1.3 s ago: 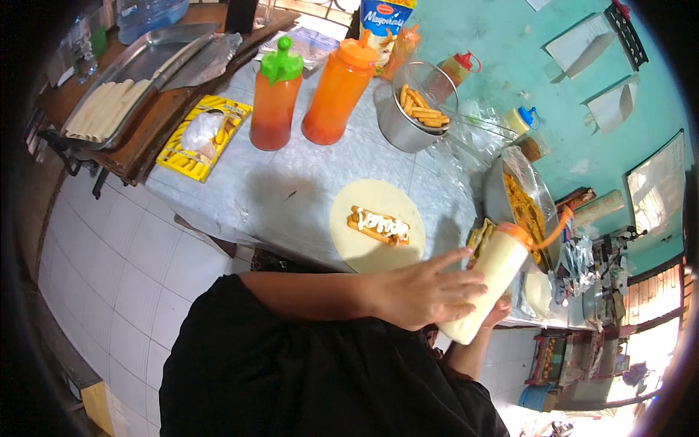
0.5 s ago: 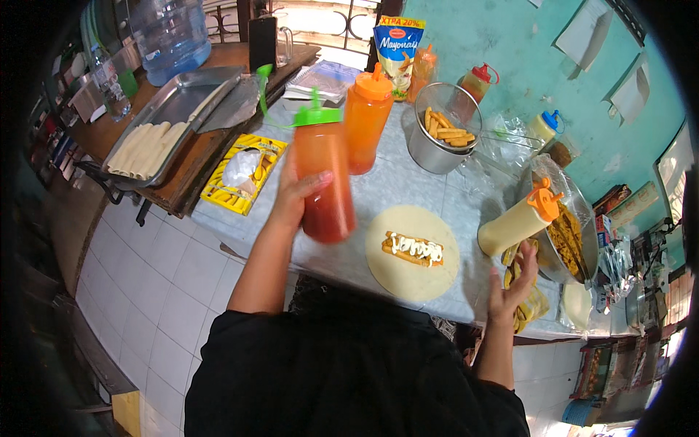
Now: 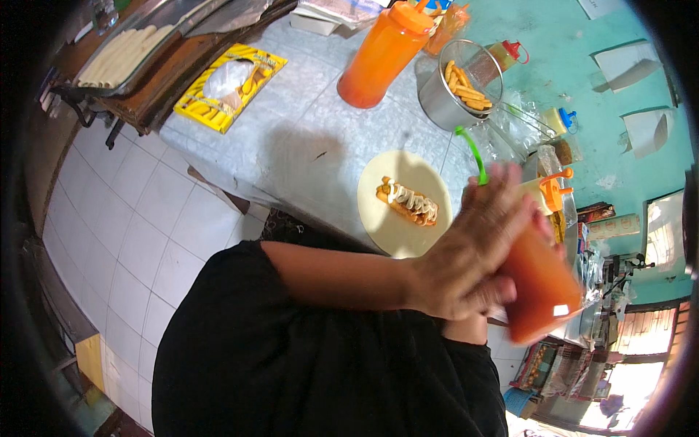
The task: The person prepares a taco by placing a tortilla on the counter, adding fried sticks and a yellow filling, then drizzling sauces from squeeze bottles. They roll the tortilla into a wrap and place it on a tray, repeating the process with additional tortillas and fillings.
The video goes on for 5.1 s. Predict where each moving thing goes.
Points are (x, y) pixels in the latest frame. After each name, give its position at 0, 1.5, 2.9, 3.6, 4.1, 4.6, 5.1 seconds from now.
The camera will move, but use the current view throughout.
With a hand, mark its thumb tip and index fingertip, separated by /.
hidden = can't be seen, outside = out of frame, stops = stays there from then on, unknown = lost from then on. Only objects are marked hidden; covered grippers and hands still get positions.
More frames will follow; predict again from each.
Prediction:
red sauce squeeze bottle with green cap: (530, 268) (522, 239) (530, 234) (431, 245) (303, 55) (313, 59) (313, 59)
left hand: (513, 291)/(525, 192) (531, 251)/(539, 213) (527, 257)/(552, 208) (425, 253)/(455, 212) (311, 77)/(275, 28) (386, 81)/(354, 18) (393, 79)/(361, 20)
right hand: (484, 245)/(510, 223) (506, 242)/(515, 216) (520, 247)/(519, 222) (490, 336)/(490, 277) (528, 337)/(528, 323) (425, 340)/(412, 336) (474, 349)/(448, 330)

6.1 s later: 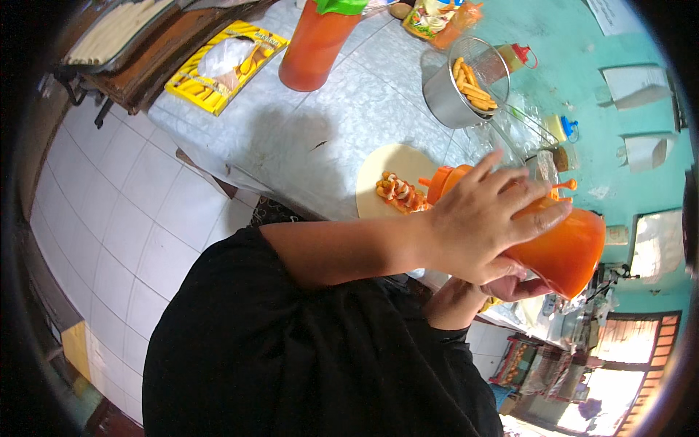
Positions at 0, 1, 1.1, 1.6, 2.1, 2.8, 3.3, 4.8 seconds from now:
orange sauce squeeze bottle with orange cap: (524, 227) (514, 242) (520, 253) (524, 297) (429, 78) (378, 40) stops
tortilla wrap with filling: (398, 189) (398, 189) (398, 189) (398, 189) (398, 189) (398, 189) (392, 203) (402, 189)
left hand: (518, 274)/(570, 216) (528, 263)/(554, 230) (534, 274)/(561, 243) (501, 306)/(510, 224) (449, 111)/(426, 16) (445, 144)/(474, 117) (430, 192)/(439, 198) (457, 179)/(437, 186)
right hand: (513, 263)/(537, 247) (532, 262)/(541, 233) (534, 261)/(541, 231) (539, 319)/(547, 274) (472, 228)/(465, 222) (443, 218)/(440, 213) (445, 235)/(449, 217) (438, 202)/(437, 205)

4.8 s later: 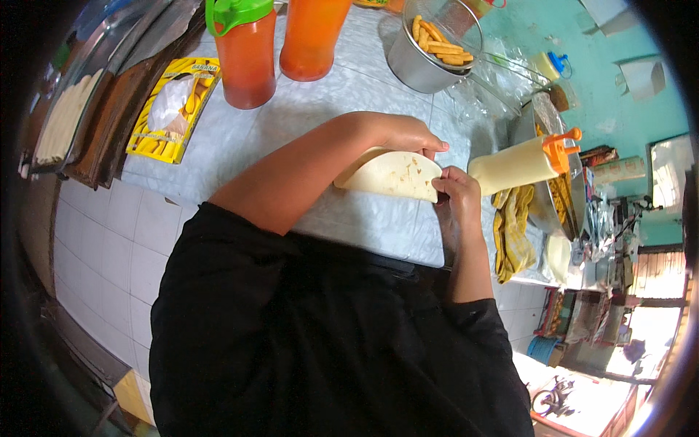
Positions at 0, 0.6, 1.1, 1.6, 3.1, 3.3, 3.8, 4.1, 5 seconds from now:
tortilla wrap with filling: (391, 175) (387, 158) (379, 156) (413, 160) (407, 157) (403, 154) (400, 150) (391, 154) (387, 150)
left hand: (446, 151)/(428, 163) (407, 220)/(421, 170) (405, 184)/(416, 157) (407, 172)/(406, 159) (389, 164)/(405, 146) (392, 163)/(402, 142) (382, 158)/(386, 141) (376, 157)/(380, 142) (350, 124)/(369, 129)
right hand: (434, 178)/(434, 182) (431, 171)/(431, 174) (412, 183)/(428, 146) (419, 162)/(419, 162) (418, 150)/(423, 148) (414, 163)/(422, 152) (407, 169)/(415, 146) (401, 171)/(411, 156) (411, 150)/(405, 151)

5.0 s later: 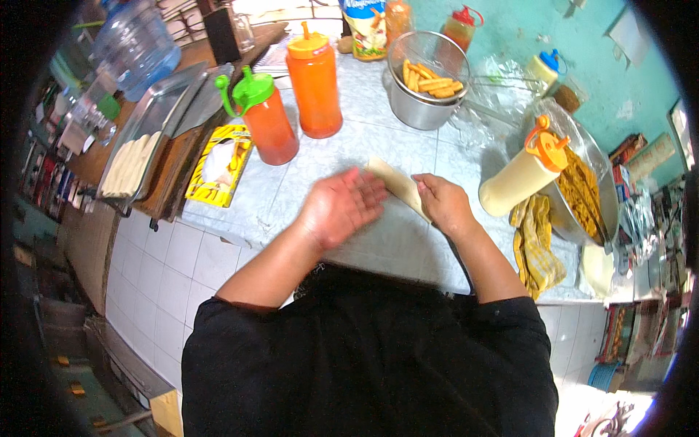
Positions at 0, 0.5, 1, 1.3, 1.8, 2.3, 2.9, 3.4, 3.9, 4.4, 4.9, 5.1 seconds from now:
tortilla wrap with filling: (401, 188) (402, 180) (326, 188) (122, 93) (189, 88) (190, 89) (195, 86) (196, 84) hidden hidden hidden hidden
left hand: (356, 169)/(377, 172) (406, 184)/(399, 176) (314, 205)/(313, 163) (124, 95)/(116, 95) (184, 92)/(178, 92) (184, 97)/(181, 99) (192, 90)/(184, 94) (191, 85)/(183, 85) (170, 141)/(167, 125) (313, 210)/(315, 201) stops
right hand: (421, 185)/(419, 186) (419, 196)/(413, 180) (431, 219)/(427, 190) (429, 211)/(422, 189) (425, 212)/(418, 199) (428, 211)/(420, 200) (427, 211)/(420, 200) (423, 212)/(416, 201) (407, 220)/(402, 205) (592, 275)/(598, 272) (597, 284)/(597, 285) (602, 288)/(603, 288)

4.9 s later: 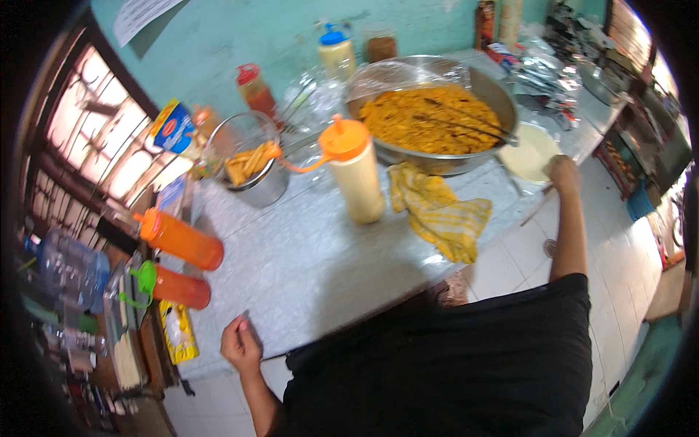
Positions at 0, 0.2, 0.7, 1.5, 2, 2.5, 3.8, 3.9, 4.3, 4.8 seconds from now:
clear plastic separator sheet: (529, 152) (529, 152) (529, 152) (534, 153) (533, 141) (534, 127) (517, 71) (520, 49) hidden hidden
right hand: (553, 164)/(555, 163) (560, 162)/(562, 161) (568, 160)/(568, 160) (564, 160)/(565, 160) (543, 103)/(546, 107) (534, 95)/(538, 104) (542, 44)/(536, 38) (543, 42)/(535, 36) (520, 111)/(512, 102) (558, 132)/(556, 133)

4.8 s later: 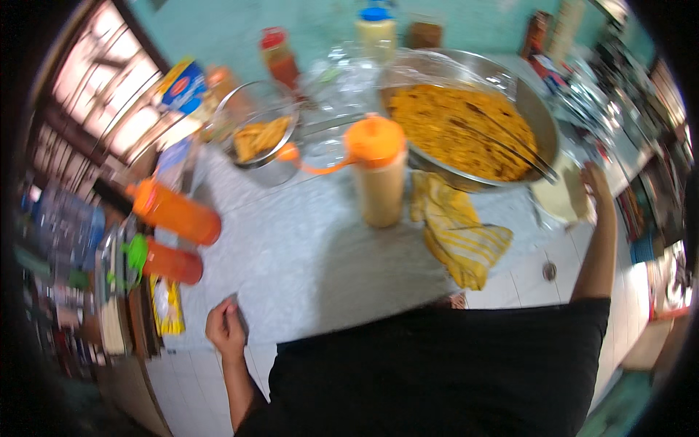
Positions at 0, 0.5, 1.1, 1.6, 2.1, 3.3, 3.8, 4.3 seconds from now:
right hand: (582, 165)/(579, 164) (585, 163)/(581, 163) (596, 164)/(590, 168) (602, 169)/(593, 172) (585, 163)/(586, 166) (611, 181)/(598, 170) (610, 185)/(598, 173) (612, 187)/(601, 176)

